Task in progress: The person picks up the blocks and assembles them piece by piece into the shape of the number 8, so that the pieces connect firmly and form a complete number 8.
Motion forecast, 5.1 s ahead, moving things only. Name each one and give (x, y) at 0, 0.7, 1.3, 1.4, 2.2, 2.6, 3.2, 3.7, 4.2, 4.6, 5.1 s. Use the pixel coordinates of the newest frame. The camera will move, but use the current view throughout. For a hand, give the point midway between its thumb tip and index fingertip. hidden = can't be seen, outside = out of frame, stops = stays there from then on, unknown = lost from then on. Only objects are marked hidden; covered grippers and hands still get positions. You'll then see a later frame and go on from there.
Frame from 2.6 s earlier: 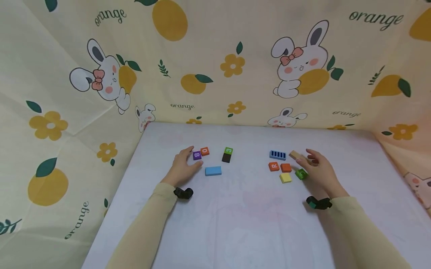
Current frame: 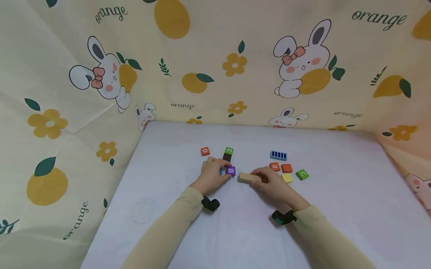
orange number 0 tile: (205, 151) (205, 151) (205, 151) (205, 151) (205, 151) (206, 151) (202, 152) (210, 165) (229, 187) stops
left hand: (236, 171) (233, 171) (234, 171) (234, 171) (210, 149) (210, 151) (207, 153) (214, 166) (235, 188) stops

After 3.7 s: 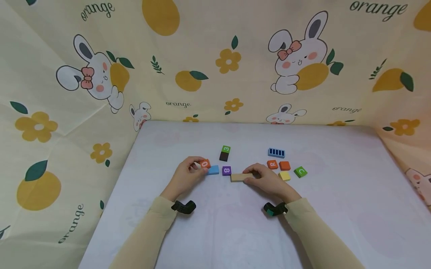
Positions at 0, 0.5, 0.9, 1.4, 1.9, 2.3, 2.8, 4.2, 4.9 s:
orange number 0 tile: (205, 164) (226, 187) stops
yellow square tile: (285, 176) (285, 176) (285, 176) (285, 176) (285, 176) (285, 176) (283, 175) (278, 178) (256, 169)
left hand: (210, 166) (231, 187) stops
right hand: (248, 177) (248, 177) (248, 177) (248, 177) (247, 177) (253, 176) (287, 174) (281, 179) (259, 170)

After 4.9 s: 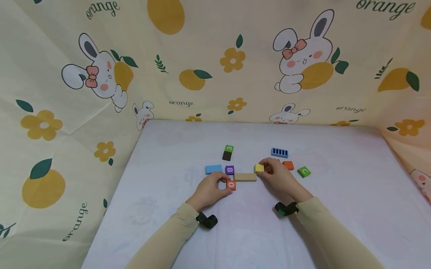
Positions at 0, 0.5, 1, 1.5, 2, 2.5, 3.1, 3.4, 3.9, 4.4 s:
green letter C tile: (304, 172) (304, 172) (304, 172) (304, 172) (304, 172) (304, 172) (304, 172) (304, 171) (304, 170) (286, 167)
right hand: (262, 169) (262, 170) (263, 171) (263, 170) (290, 165) (307, 170) (308, 173) (307, 173) (309, 171) (289, 170)

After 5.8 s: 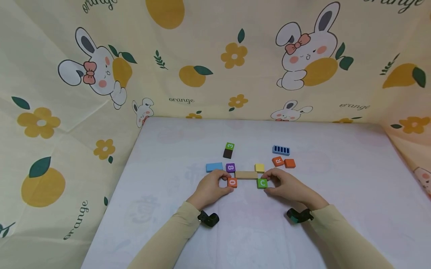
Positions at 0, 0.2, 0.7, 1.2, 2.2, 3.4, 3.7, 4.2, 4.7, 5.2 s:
left hand: (235, 183) (235, 183) (235, 183) (235, 183) (234, 182) (231, 154) stops

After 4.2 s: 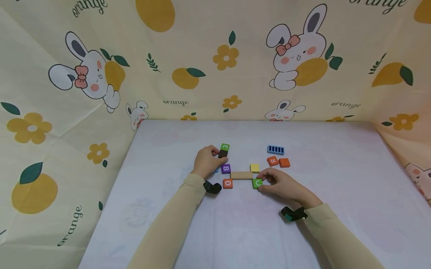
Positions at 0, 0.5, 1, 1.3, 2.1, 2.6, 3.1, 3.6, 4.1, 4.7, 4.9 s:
right hand: (262, 184) (262, 184) (262, 184) (262, 184) (262, 184) (262, 184) (262, 184) (262, 184) (262, 184) (262, 183) (266, 175)

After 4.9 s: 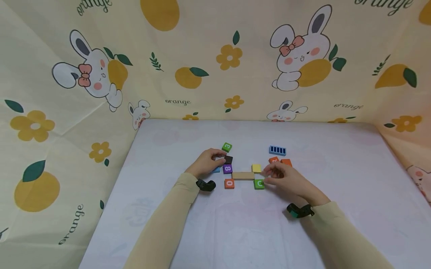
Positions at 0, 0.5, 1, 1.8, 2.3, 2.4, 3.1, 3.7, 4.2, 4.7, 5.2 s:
orange letter R tile: (274, 160) (274, 161) (274, 162) (269, 154) (255, 155) (255, 155) (253, 157) stops
right hand: (268, 176) (279, 161) (277, 162) (274, 156) (257, 155) stops

